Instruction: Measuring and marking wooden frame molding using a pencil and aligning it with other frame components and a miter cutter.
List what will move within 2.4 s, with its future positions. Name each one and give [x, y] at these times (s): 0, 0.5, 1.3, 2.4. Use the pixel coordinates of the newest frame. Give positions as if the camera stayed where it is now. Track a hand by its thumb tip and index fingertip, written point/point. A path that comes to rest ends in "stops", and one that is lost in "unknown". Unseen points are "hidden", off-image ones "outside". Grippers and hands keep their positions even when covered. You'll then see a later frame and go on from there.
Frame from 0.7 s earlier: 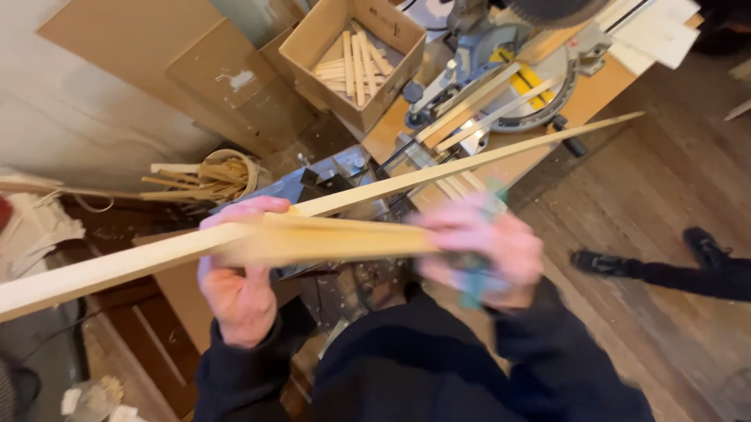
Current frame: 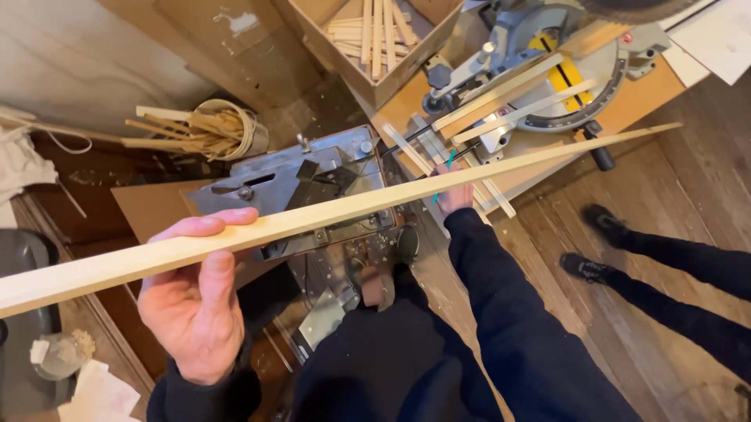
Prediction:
long wooden molding strip: [381, 198] [361, 228] [354, 200] [392, 172]
teal pencil: [445, 175] [508, 182] [436, 172] [450, 153]
short wooden molding piece: [410, 151] [393, 158] [393, 158] hidden
left hand: [223, 249]/[212, 229] [235, 291]/[225, 273] [211, 262]/[191, 252] [272, 235]/[273, 215]
right hand: [435, 182]/[435, 177] [474, 188]/[484, 153] [424, 182]/[429, 175] [434, 167]/[449, 161]

